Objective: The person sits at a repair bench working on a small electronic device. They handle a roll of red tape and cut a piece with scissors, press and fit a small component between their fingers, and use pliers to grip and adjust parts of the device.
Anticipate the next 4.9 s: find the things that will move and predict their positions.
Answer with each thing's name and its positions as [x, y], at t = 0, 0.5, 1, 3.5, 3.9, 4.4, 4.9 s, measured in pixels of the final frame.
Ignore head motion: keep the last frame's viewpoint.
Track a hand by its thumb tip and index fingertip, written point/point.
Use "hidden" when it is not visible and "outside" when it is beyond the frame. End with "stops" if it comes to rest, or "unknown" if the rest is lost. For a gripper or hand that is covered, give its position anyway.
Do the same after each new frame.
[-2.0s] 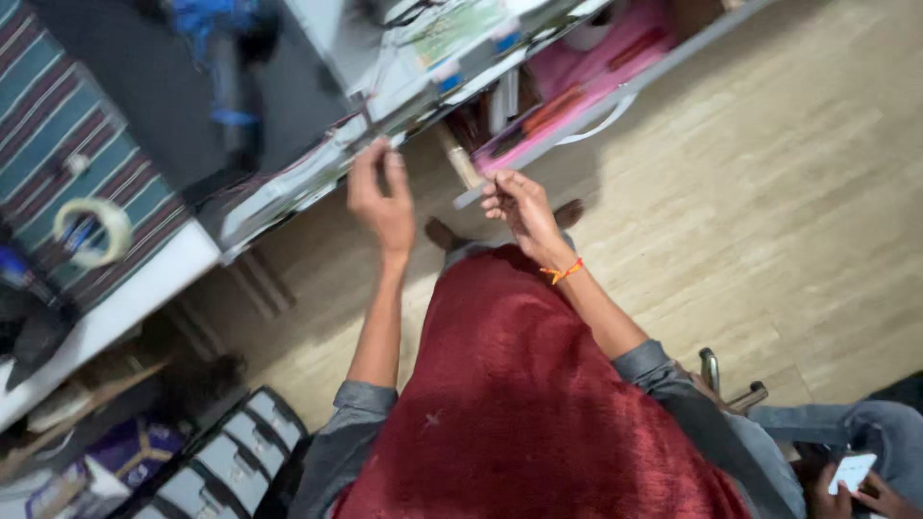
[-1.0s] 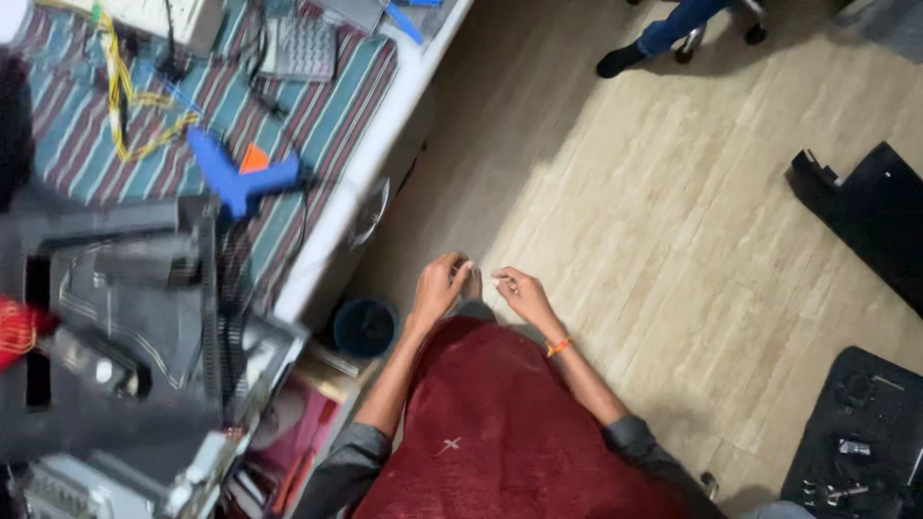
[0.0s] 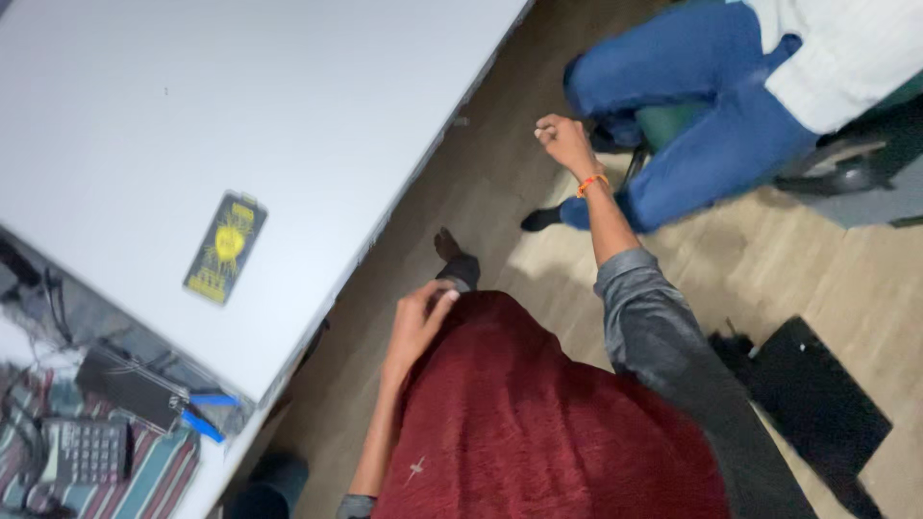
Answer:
red tape roll: hidden hidden hidden hidden outside outside [351, 308]
left hand: [450, 295]/[448, 288] [504, 114]/[502, 103] outside outside outside outside [346, 317]/[349, 307]
right hand: [532, 127]/[529, 120] outside outside outside outside outside [360, 295]/[338, 298]

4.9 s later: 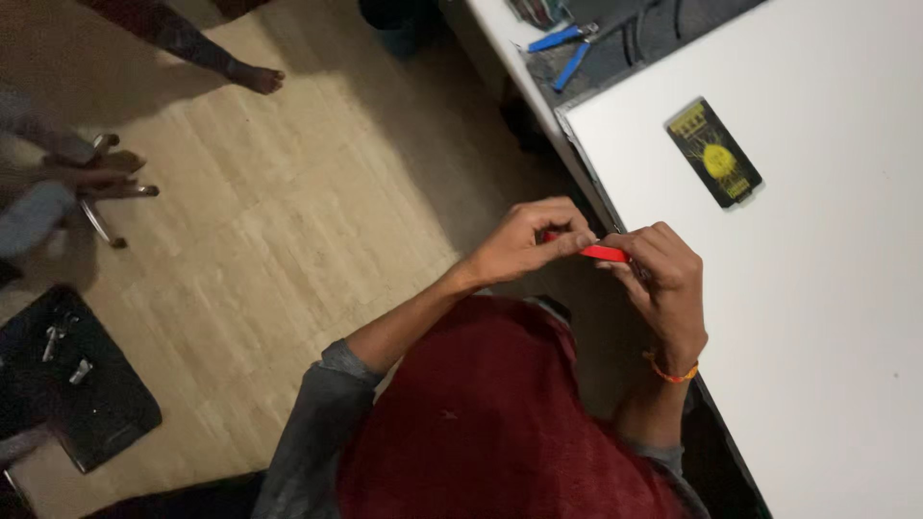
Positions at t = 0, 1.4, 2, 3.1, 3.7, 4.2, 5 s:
red tape roll: [591, 249] outside outside outside outside outside outside
left hand: [590, 244]/[590, 244] outside outside outside outside outside outside
right hand: [598, 263]/[609, 245] outside outside outside outside outside outside

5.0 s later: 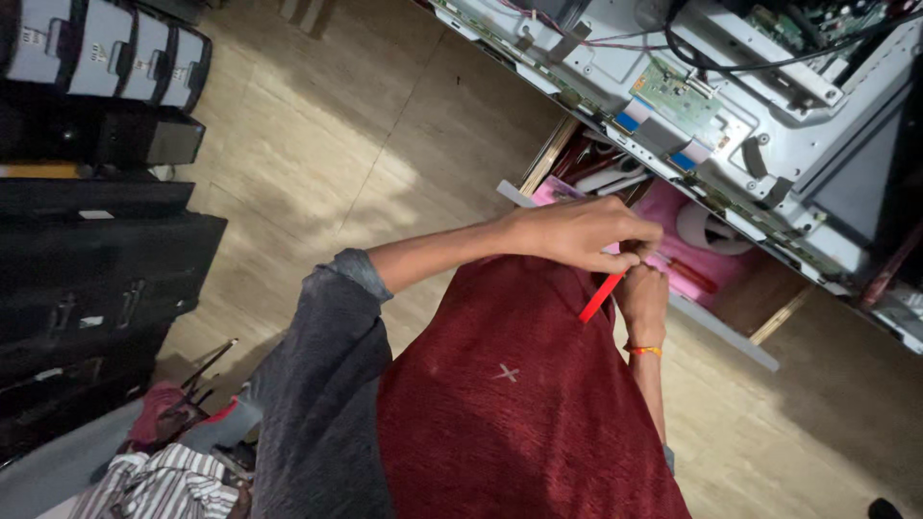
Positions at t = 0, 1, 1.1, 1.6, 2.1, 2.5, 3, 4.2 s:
red tape roll: [603, 293] [546, 252] [517, 230] [346, 139] [333, 106] [344, 114] [338, 122] [286, 68]
blue-handled snips: hidden hidden hidden hidden hidden [383, 73] [355, 90] [277, 18]
left hand: [634, 270]/[636, 253] [544, 215]/[545, 208] [510, 189]/[511, 182] [298, 80]/[306, 79] [282, 35]/[291, 35] [297, 35]/[306, 36] [295, 49]/[304, 49] outside
right hand: [606, 266]/[624, 267] [552, 96]/[553, 73] [500, 1]/outside unknown

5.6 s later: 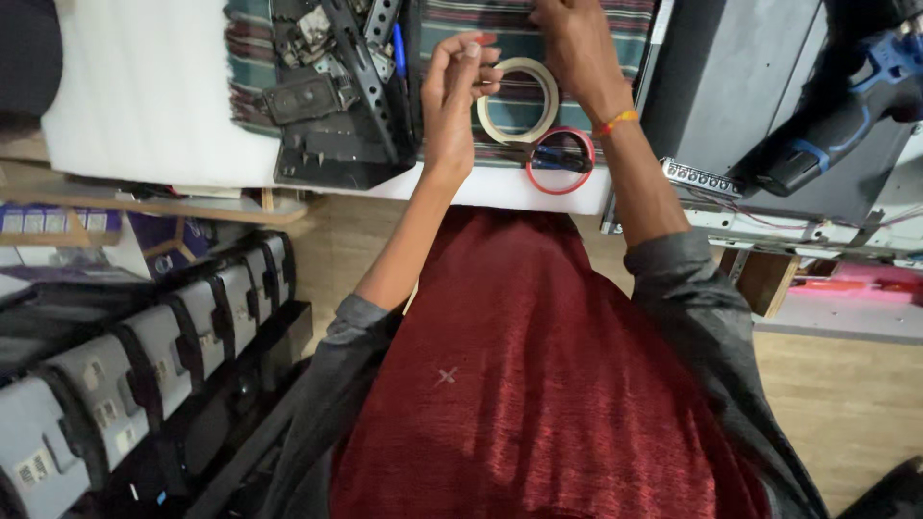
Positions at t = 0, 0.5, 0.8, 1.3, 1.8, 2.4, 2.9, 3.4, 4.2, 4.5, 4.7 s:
small piece of red tape: [485, 39] [570, 70] [640, 135] [734, 236] [754, 240] [751, 267] [768, 279] [760, 271] [797, 302] [794, 296] [788, 287]
small dark square component: hidden [581, 79] [678, 141] [731, 230] [750, 276] [759, 311] [765, 326] [760, 314] [771, 330] stops
left hand: [471, 50]/[480, 42] [554, 77]/[565, 66] [616, 140]/[632, 130] [713, 243]/[721, 234] [748, 292]/[738, 236] [743, 314]/[746, 271] [753, 326]/[767, 288] [745, 316]/[756, 278] [759, 332]/[799, 321] [761, 331]/[780, 299] [759, 330]/[777, 297]

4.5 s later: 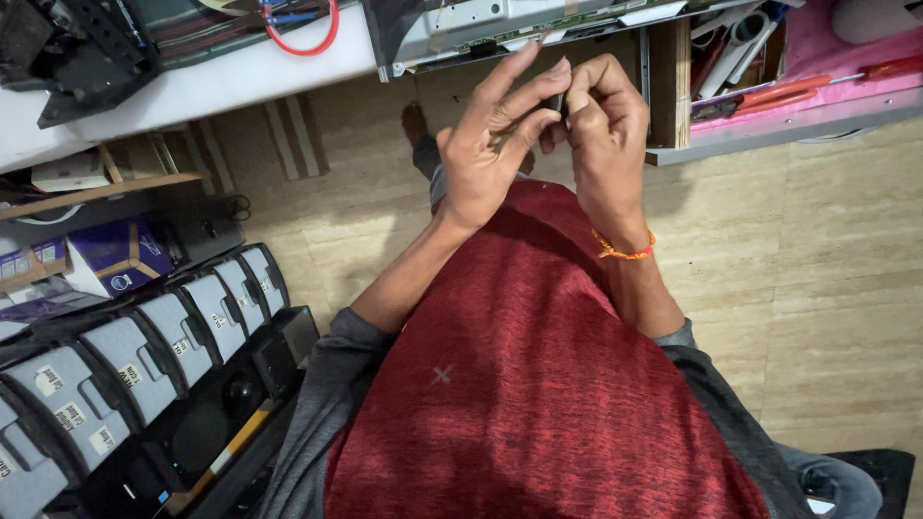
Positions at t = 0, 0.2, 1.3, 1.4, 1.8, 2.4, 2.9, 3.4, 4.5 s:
small piece of red tape: [549, 37] [521, 20] [521, 13] [519, 18] [535, 40] [550, 46] [552, 45] [562, 54] [574, 83]
small dark square component: [558, 104] [547, 94] [534, 101] [528, 97] [539, 116] [546, 131] [550, 130] [554, 137] [552, 144]
left hand: [550, 113]/[524, 45] [538, 109]/[505, 37] [520, 103]/[505, 23] [510, 96]/[503, 24] [524, 118]/[521, 45] [535, 129]/[530, 52] [543, 132]/[530, 53] [548, 133]/[540, 55] [542, 128]/[567, 79]
right hand: [574, 85]/[571, 100] [568, 98]/[569, 98] [549, 104]/[541, 110] [544, 110]/[559, 104] [543, 127]/[596, 120] [557, 134]/[613, 127] [558, 133]/[600, 134] [556, 137]/[595, 147] [591, 79]/[594, 76]

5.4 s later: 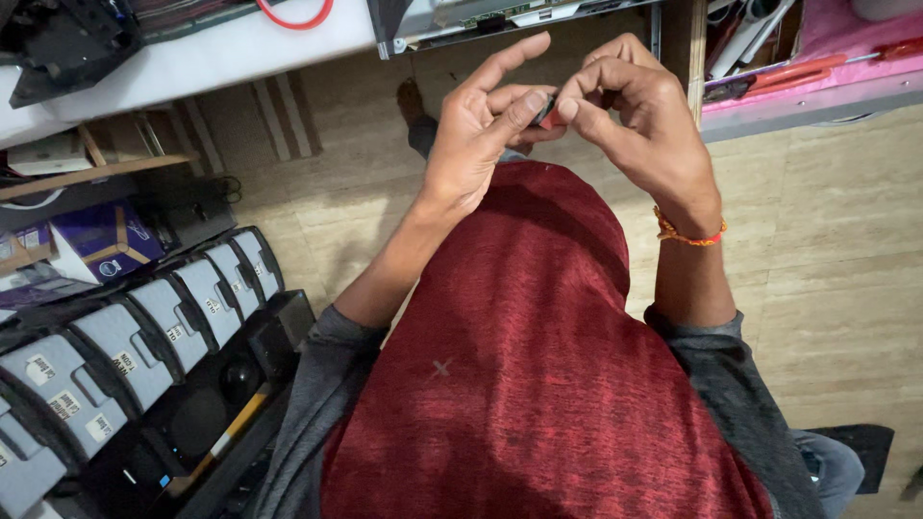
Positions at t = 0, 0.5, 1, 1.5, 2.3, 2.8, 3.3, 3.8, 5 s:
small piece of red tape: [549, 118] [548, 116] [545, 112] [542, 111] [547, 109] [551, 107] [555, 92] [561, 100] [561, 92]
small dark square component: [544, 110] [544, 108] [542, 102] [541, 99] [544, 96] [547, 94] [549, 86] [554, 96] [554, 89]
left hand: [539, 96]/[539, 39] [536, 97]/[540, 39] [534, 96]/[540, 38] [530, 88]/[528, 80] [535, 98]/[542, 83] [537, 100]/[543, 85] [547, 104]/[548, 63] [553, 107]/[547, 36] [555, 100]/[534, 19]
right hand: [562, 108]/[565, 104] [561, 105]/[564, 104] [564, 102]/[563, 99] [555, 98]/[560, 94] [558, 97]/[565, 94] [566, 96]/[571, 96] [564, 87]/[572, 86] [596, 109]/[577, 92] [584, 98]/[588, 75]

